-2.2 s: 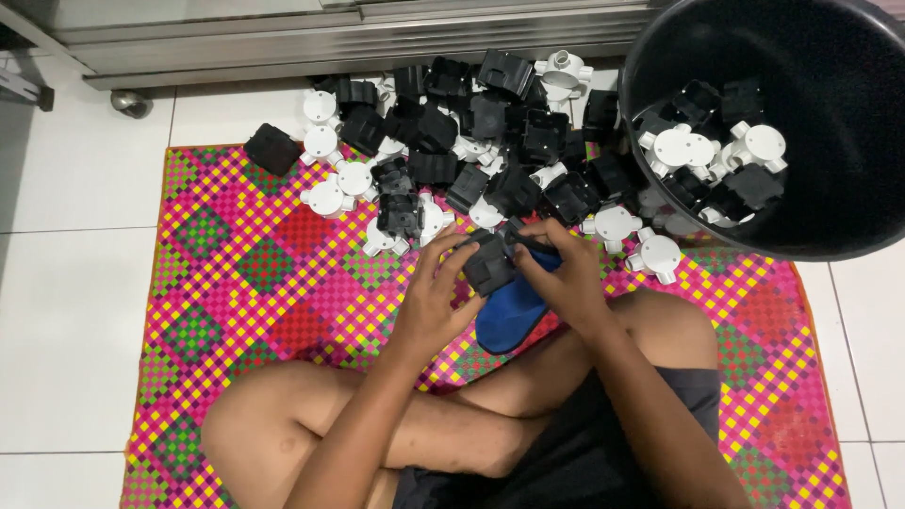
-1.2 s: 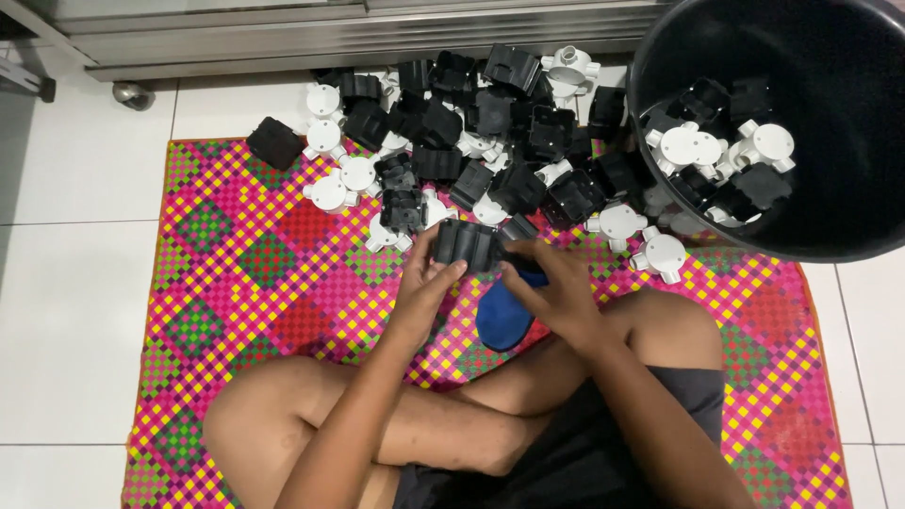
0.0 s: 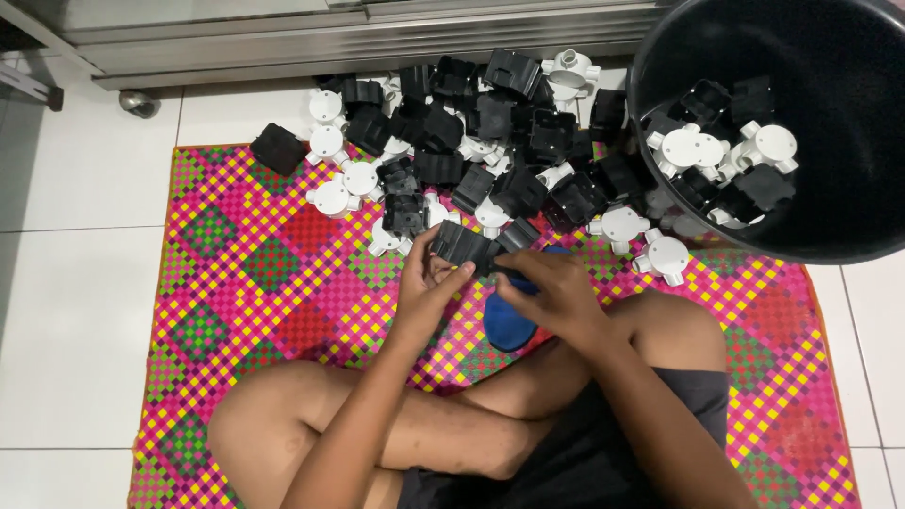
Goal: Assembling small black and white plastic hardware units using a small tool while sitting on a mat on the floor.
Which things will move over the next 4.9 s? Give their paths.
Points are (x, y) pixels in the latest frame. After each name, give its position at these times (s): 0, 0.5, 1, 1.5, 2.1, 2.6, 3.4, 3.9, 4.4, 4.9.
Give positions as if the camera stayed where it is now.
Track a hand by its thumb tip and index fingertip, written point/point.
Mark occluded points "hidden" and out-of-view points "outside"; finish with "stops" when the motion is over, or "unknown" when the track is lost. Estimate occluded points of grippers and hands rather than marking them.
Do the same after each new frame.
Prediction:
left hand: (469, 267)/(442, 228) (472, 268)/(448, 227) (451, 249)/(451, 223) (484, 283)/(450, 231) (485, 292)/(460, 231) (488, 291)/(458, 231) (493, 290)/(452, 231) (496, 293)/(457, 232) (490, 281)/(447, 228) (488, 282)/(443, 233)
right hand: (498, 275)/(493, 267) (500, 277)/(498, 270) (498, 270)/(498, 263) (500, 267)/(498, 255) (501, 267)/(496, 262) (503, 266)/(498, 259) (505, 263)/(504, 252) (508, 264)/(507, 252) (504, 270)/(504, 259) (498, 271)/(502, 266)

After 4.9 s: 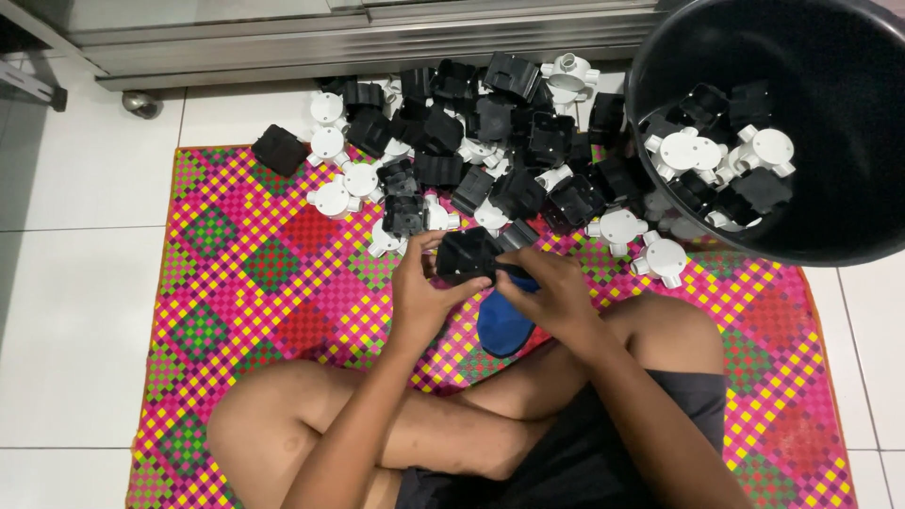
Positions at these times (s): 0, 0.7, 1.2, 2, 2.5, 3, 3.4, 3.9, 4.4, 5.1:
black plastic junction box: (468, 254) (464, 247) (461, 242) (476, 251) (477, 257) (483, 269) (484, 270) (468, 257) stops
left hand: (488, 282)/(443, 234) (483, 279)/(435, 232) (473, 273)/(430, 230) (466, 264)/(471, 241) (458, 259)/(482, 248) (461, 262)/(486, 263) (463, 265)/(479, 253) (447, 250)/(471, 252) (447, 251)/(472, 250) (438, 247)/(467, 245)
right hand: (498, 272)/(502, 267) (505, 268)/(507, 258) (502, 270)/(501, 261) (507, 263)/(508, 248) (502, 263)/(503, 250) (506, 261)/(505, 255) (509, 262)/(507, 253) (490, 283)/(484, 282) (493, 282)/(486, 279) (502, 267)/(499, 263)

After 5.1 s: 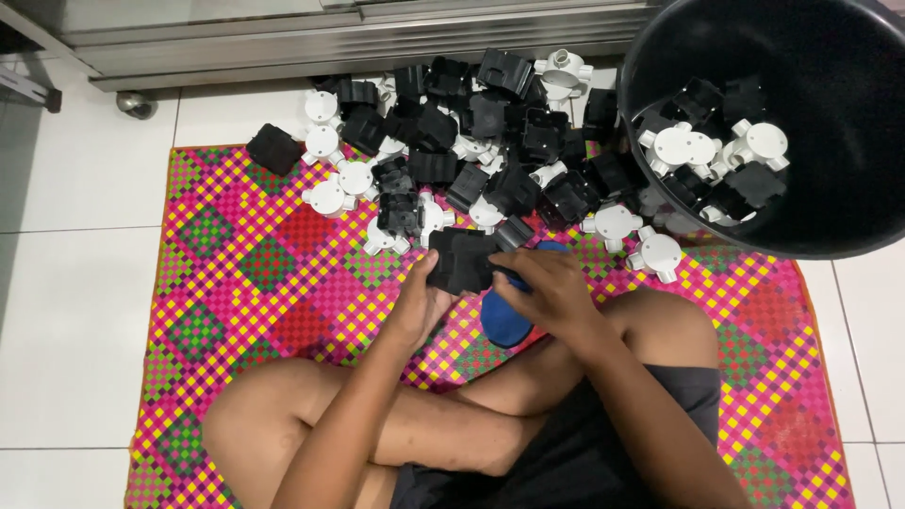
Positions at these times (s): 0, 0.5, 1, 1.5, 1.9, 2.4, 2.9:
black plastic junction box: (461, 260) (465, 262) (462, 257) (464, 260) (469, 266) (476, 267) (486, 240)
small tool with blue cloth wrap: (506, 312) (511, 311) (506, 311) (506, 315) (512, 312) (514, 311) (528, 312)
left hand: (433, 247)/(462, 245) (438, 252)/(464, 251) (434, 245)/(460, 248) (436, 251)/(463, 247) (447, 259)/(465, 252) (454, 265)/(473, 241) (489, 265)/(471, 229)
right hand: (496, 267)/(493, 263) (503, 258)/(496, 254) (492, 267)/(505, 280) (488, 272)/(498, 279) (502, 258)/(502, 254) (508, 254)/(504, 245) (528, 226)/(518, 225)

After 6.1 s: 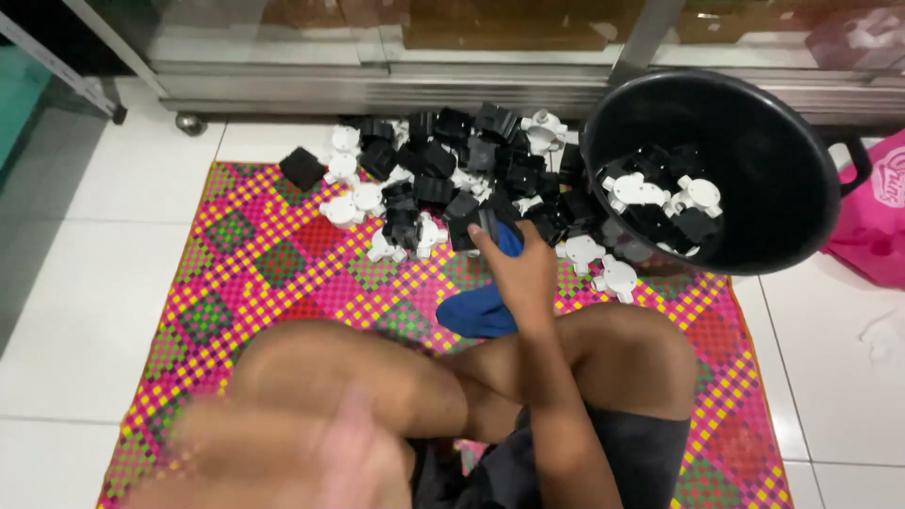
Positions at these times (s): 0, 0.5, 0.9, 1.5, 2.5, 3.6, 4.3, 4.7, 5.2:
black plastic junction box: hidden (466, 244) (445, 238) (446, 240) (454, 241) stops
small tool with blue cloth wrap: (484, 300) (475, 308) (469, 303) (461, 289) (464, 288) (466, 291) (472, 290) (469, 294) (470, 299)
right hand: (468, 231)/(502, 231) (471, 249)/(494, 233) (494, 242)/(499, 234) (468, 241)/(471, 229) (461, 251)/(463, 243) stops

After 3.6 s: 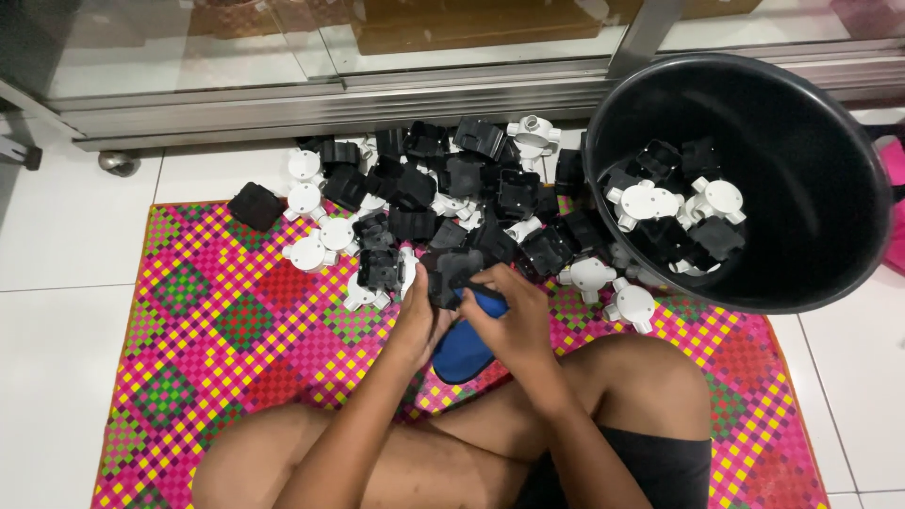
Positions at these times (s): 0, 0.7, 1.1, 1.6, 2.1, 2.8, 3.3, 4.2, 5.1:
left hand: (422, 260)/(458, 256) (420, 259)/(454, 259) (420, 260)/(455, 260) (429, 256)/(462, 256) (416, 252)/(456, 248) (423, 262)/(441, 247) (423, 263)/(434, 250) (440, 259)/(436, 235) (433, 261)/(449, 240)
right hand: (461, 297)/(464, 292) (461, 296)/(463, 292) (459, 293)/(463, 289) (464, 295)/(467, 290) (461, 297)/(466, 288) (463, 298)/(470, 290) (467, 295)/(472, 288) (475, 285)/(479, 280) (477, 295)/(479, 287)

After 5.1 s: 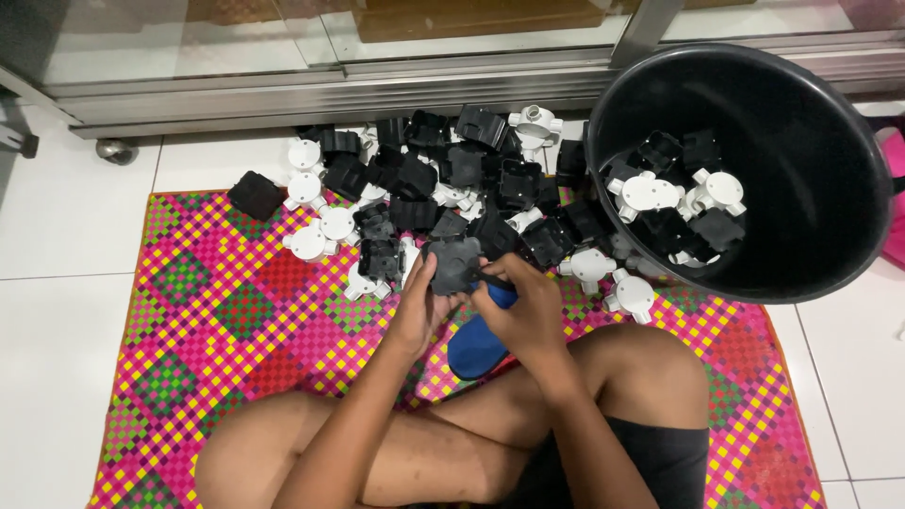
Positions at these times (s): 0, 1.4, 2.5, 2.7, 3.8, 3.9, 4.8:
black plastic junction box: (452, 264) (464, 274) (459, 272) (451, 266) (449, 288) stops
left hand: (433, 252)/(449, 232) (444, 264)/(469, 244) (435, 258)/(453, 239) (429, 256)/(446, 230) (460, 311)/(473, 253) (458, 310)/(473, 252) (455, 307)/(471, 246)

